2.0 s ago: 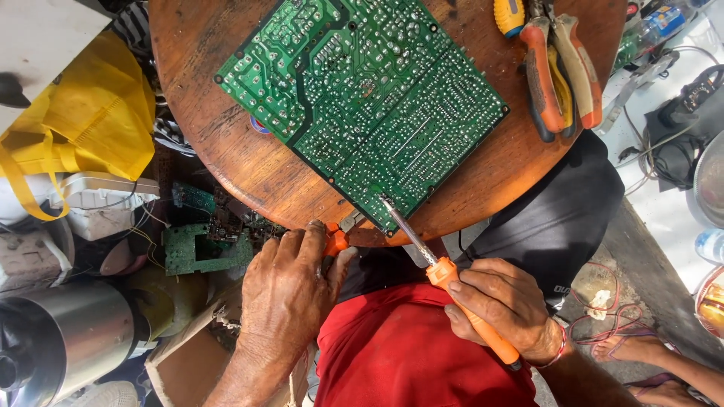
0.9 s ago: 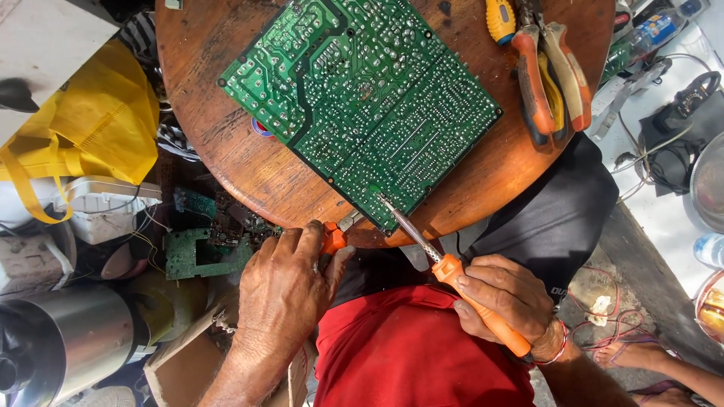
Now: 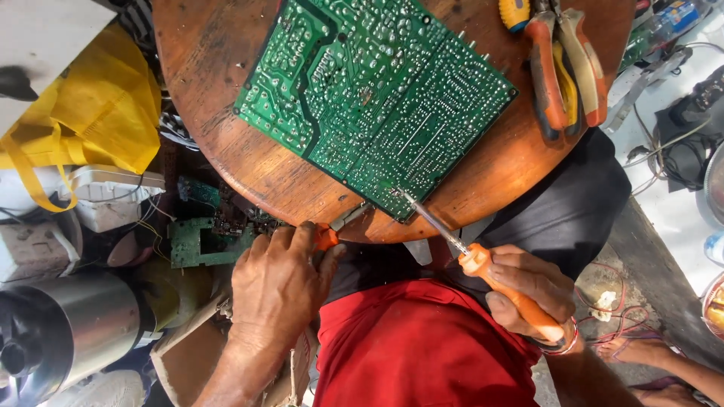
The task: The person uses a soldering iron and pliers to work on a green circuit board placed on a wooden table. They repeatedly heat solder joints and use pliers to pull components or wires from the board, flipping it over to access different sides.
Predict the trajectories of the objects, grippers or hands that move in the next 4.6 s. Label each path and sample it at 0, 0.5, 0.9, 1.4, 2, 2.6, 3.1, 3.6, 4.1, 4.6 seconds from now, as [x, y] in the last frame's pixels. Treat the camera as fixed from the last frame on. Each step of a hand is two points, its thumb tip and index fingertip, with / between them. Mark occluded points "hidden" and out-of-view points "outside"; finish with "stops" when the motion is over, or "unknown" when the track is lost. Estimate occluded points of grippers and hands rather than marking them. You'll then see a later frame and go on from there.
orange soldering iron: [475, 261] [481, 254] [502, 257] [506, 265] [497, 263] [503, 245] [499, 240] [516, 233] [496, 251] [471, 293]
orange-handled needle-nose pliers: [329, 233] [296, 251] [318, 253] [343, 271] [328, 254] outside outside outside [237, 292] [321, 251]
small metal electronic component: [368, 206] [342, 211] [365, 204] [345, 222] [306, 197] outside hidden hidden hidden hidden
left hand: [342, 248]/[313, 232] [306, 273]/[281, 250] [318, 279]/[322, 249] [312, 275]/[371, 291] [309, 248]/[355, 286] outside outside outside [268, 320]/[272, 255] [334, 259]/[312, 272]
right hand: [488, 295]/[493, 271] [490, 295]/[496, 270] [502, 300]/[511, 274] [507, 306]/[519, 283] [498, 305]/[510, 282] [505, 284]/[520, 259] [505, 279]/[517, 254] [523, 278]/[534, 253] [488, 308]/[503, 278] [458, 337]/[469, 314]

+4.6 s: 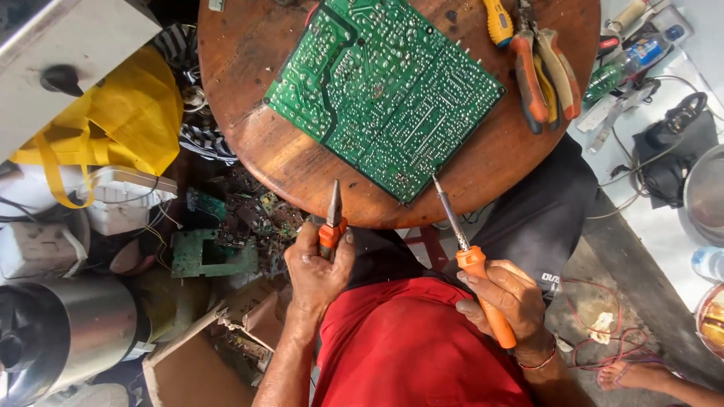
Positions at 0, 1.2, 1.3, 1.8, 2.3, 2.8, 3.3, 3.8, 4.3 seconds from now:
large green and tan circuit board: [385, 95] [376, 81] [383, 76] outside outside [408, 78] [415, 77] stops
orange soldering iron: [471, 260] [534, 183] [520, 138] outside outside outside [684, 3] [553, 122] [552, 111]
orange-handled needle-nose pliers: [333, 226] [307, 106] [318, 95] [331, 30] [292, 151] [236, 143] [246, 138] [245, 137] [240, 137]
left hand: [345, 234]/[324, 246] [354, 128]/[341, 118] [369, 116]/[354, 110] [403, 70]/[386, 41] [318, 145]/[300, 135] [262, 143]/[253, 136] [273, 137]/[259, 129] [274, 131]/[263, 130] [273, 128]/[256, 128]
right hand: [459, 303]/[469, 278] [492, 235]/[523, 209] [472, 202]/[509, 167] outside outside outside [626, 75]/[672, 40] [517, 175]/[546, 147] [525, 165]/[546, 135]

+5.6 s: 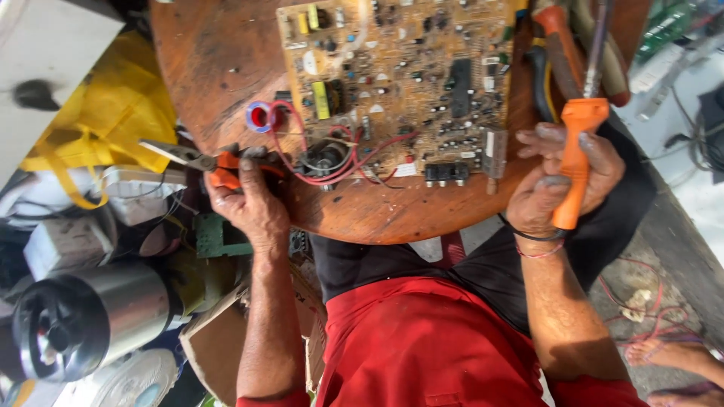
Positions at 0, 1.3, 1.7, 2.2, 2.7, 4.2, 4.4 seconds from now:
orange soldering iron: [584, 115] [573, 110] [570, 110] [565, 110] [561, 109] [540, 117] [546, 120]
orange-handled needle-nose pliers: [210, 164] [209, 165] [209, 165] [209, 164] [209, 165] [214, 88] [214, 88]
left hand: [243, 162]/[230, 155] [243, 162]/[233, 150] [242, 163]/[232, 150] [243, 162]/[232, 150] [244, 162]/[233, 150] [329, 6]/[287, 23] [318, 13]/[285, 19]
right hand: [560, 185]/[590, 142] [557, 173]/[578, 134] [555, 175]/[576, 134] [549, 174]/[570, 135] [549, 172]/[566, 132] [506, 172]/[528, 135] [508, 175]/[530, 136]

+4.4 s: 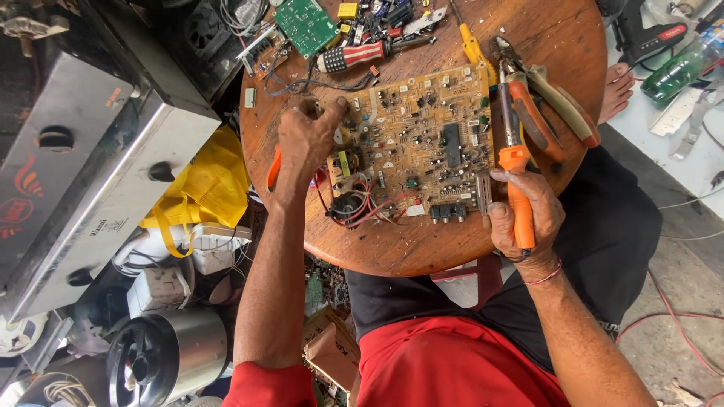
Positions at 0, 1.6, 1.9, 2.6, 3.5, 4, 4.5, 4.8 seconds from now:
large green and tan circuit board: [407, 147] [423, 236] [409, 232] [402, 209] [405, 163] stops
orange soldering iron: [514, 158] [581, 206] [546, 237] [535, 216] [537, 215] [465, 322] [454, 316] [453, 316]
left hand: [343, 103]/[323, 108] [329, 279]/[288, 256] [343, 285]/[305, 268] [352, 288]/[308, 250] [355, 235]/[359, 216] [374, 240]/[377, 251] [355, 222]/[383, 218] [349, 223]/[360, 200]
right hand: [490, 203]/[506, 172] [588, 237]/[531, 255] [539, 298]/[568, 263] [509, 263]/[539, 239] [521, 260]/[530, 243] [479, 364]/[480, 336] [464, 356]/[468, 330] [461, 353]/[465, 328]

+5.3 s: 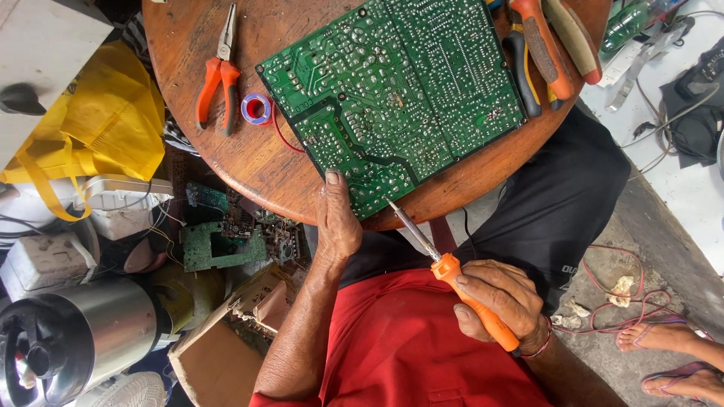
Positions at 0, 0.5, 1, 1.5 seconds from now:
orange soldering iron: [446, 268] [447, 266] [467, 263] [556, 236]
left hand: [329, 171]/[344, 148] [330, 173]/[350, 180] [334, 172]/[342, 198] [333, 174]/[333, 183]
right hand: [458, 305]/[460, 279] [461, 304]/[463, 277] [482, 300]/[482, 275] [595, 254]/[580, 244]

